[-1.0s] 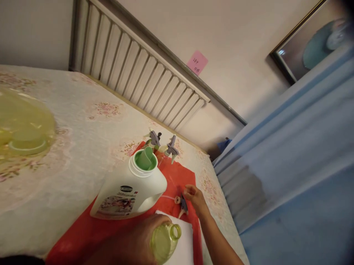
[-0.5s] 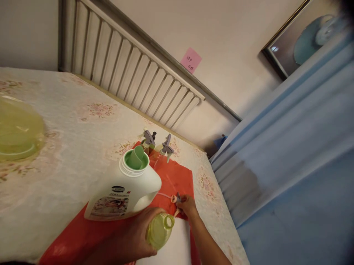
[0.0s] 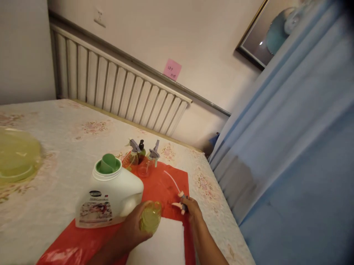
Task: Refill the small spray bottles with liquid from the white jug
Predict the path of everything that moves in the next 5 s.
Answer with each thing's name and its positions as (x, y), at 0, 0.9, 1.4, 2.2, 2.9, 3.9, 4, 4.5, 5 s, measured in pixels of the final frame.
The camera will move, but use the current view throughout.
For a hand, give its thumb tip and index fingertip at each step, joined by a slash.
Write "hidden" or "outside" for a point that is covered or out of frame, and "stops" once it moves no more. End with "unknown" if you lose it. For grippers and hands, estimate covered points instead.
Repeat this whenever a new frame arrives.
small yellow spray bottle: (150, 218) (165, 199) (165, 201) stops
grey trigger spray head with tube: (185, 208) (223, 216) (219, 200) (181, 185) (175, 187) stops
left hand: (148, 233)/(152, 203) (168, 206)/(163, 188) (167, 208)/(159, 191) (166, 210)/(160, 192) stops

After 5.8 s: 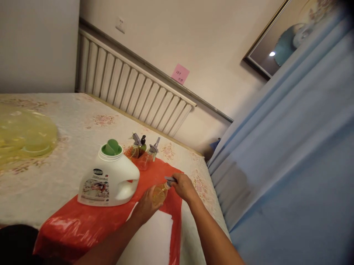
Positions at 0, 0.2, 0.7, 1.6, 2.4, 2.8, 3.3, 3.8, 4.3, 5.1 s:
right hand: (172, 182)/(172, 185) (171, 183)/(171, 184) (172, 182)/(172, 183) (170, 182)/(170, 183) (169, 182)/(169, 183) (168, 182)/(167, 169) (172, 185)/(166, 189) (168, 182)/(167, 185) (167, 177)/(166, 166) (169, 181)/(164, 181)

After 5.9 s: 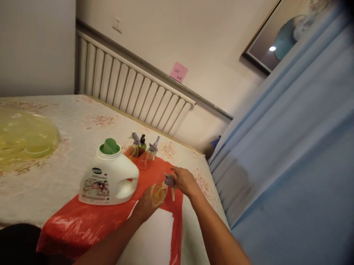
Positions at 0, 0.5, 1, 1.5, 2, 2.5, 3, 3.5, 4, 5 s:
grey trigger spray head with tube: (170, 182) (167, 183) (164, 177) stops
left hand: (160, 200)/(156, 185) (161, 196)/(160, 187) (161, 200)/(157, 183) (160, 200)/(156, 184) (159, 201)/(155, 182) (148, 210)/(150, 198) (148, 215)/(150, 207) stops
right hand: (172, 174)/(169, 171) (170, 183)/(166, 178) (167, 180)/(170, 181) (172, 177)/(173, 178) (166, 213)/(161, 211) (161, 220)/(156, 224) (161, 220)/(156, 224) (162, 221)/(157, 223) (162, 220)/(156, 223) (163, 184)/(164, 182)

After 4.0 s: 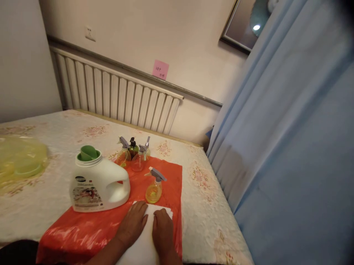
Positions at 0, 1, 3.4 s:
small yellow spray bottle: (153, 192) (152, 193) (179, 163)
grey trigger spray head with tube: (157, 175) (157, 174) (184, 151)
right hand: (158, 217)/(153, 220) (155, 182)/(156, 181) (177, 167)/(178, 167)

